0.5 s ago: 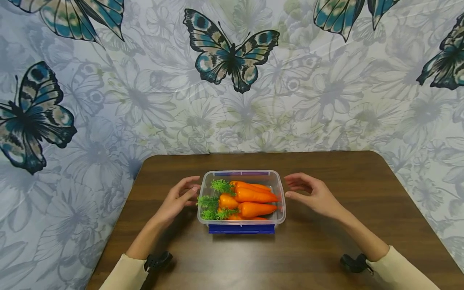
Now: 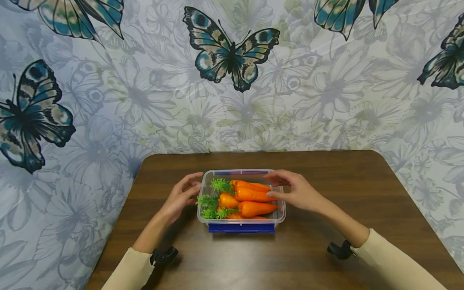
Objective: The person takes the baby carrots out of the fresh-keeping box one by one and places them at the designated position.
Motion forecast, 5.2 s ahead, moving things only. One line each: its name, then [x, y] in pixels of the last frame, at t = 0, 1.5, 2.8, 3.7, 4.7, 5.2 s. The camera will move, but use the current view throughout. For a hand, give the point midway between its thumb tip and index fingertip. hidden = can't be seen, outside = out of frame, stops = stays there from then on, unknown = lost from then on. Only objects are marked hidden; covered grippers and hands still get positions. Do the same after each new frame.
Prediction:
orange carrot with green top: [253, 195] [252, 194] [262, 185] [281, 172] [305, 171] [320, 174]
right hand: [260, 186] [238, 192] [249, 177] [271, 161] [296, 160] [313, 162]

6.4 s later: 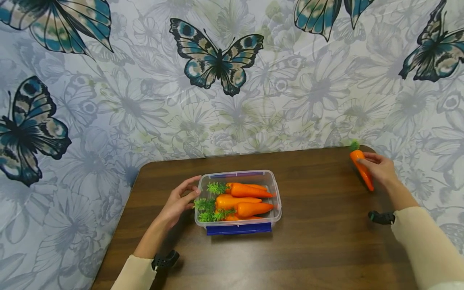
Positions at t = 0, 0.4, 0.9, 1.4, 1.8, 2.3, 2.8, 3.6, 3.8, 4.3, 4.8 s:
orange carrot with green top: [362, 168] [371, 169] stops
right hand: [353, 156] [363, 159] [367, 161] [368, 160] [365, 159] [350, 157] [324, 165] [272, 186] [264, 192] [249, 204] [240, 208]

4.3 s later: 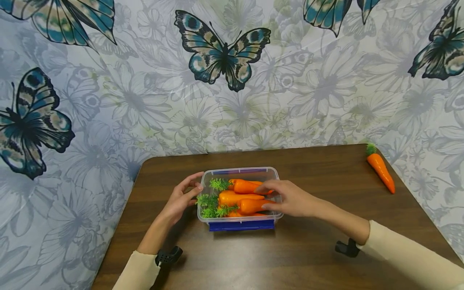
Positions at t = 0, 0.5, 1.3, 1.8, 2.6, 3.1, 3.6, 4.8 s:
orange carrot with green top: [255, 205] [255, 205] [252, 203] [257, 194] [271, 179] [287, 177] [305, 176] [340, 180]
right hand: [253, 201] [243, 205] [240, 200] [245, 188] [263, 169] [281, 163] [300, 162] [335, 167]

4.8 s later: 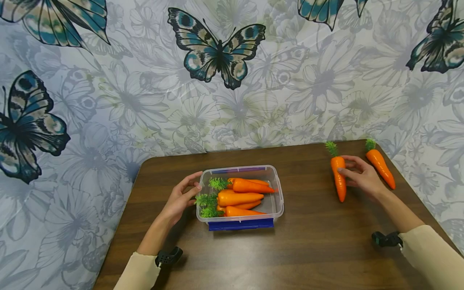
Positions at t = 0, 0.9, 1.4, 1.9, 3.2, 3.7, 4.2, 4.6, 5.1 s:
orange carrot with green top: [339, 176] [363, 173] stops
right hand: [334, 164] [354, 160] [358, 163] [361, 163] [323, 162] [301, 168] [279, 175] [263, 177] [250, 178]

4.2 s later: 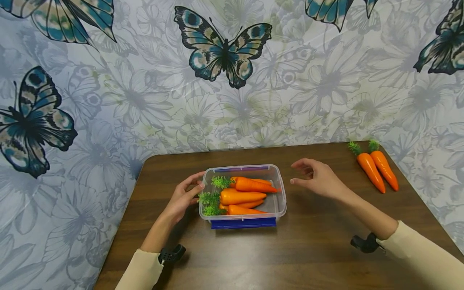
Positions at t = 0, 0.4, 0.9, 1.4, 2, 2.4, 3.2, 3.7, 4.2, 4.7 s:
orange carrot with green top: [253, 185] [253, 185] [253, 185] [253, 185] [252, 184] [252, 184] [252, 184] [253, 181] [256, 178] [259, 175]
right hand: [285, 173] [270, 176] [257, 177] [245, 181] [237, 180] [235, 183] [236, 183] [237, 175] [240, 169] [246, 164]

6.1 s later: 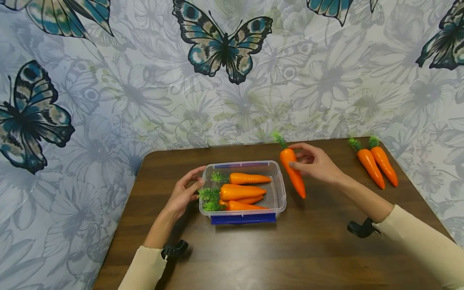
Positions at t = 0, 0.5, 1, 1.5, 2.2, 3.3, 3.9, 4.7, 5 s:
orange carrot with green top: [293, 171] [305, 172] [320, 173] [331, 171] [344, 172] [359, 169] stops
right hand: [282, 156] [295, 158] [312, 157] [324, 157] [335, 158] [351, 157] [352, 157] [318, 157] [303, 160]

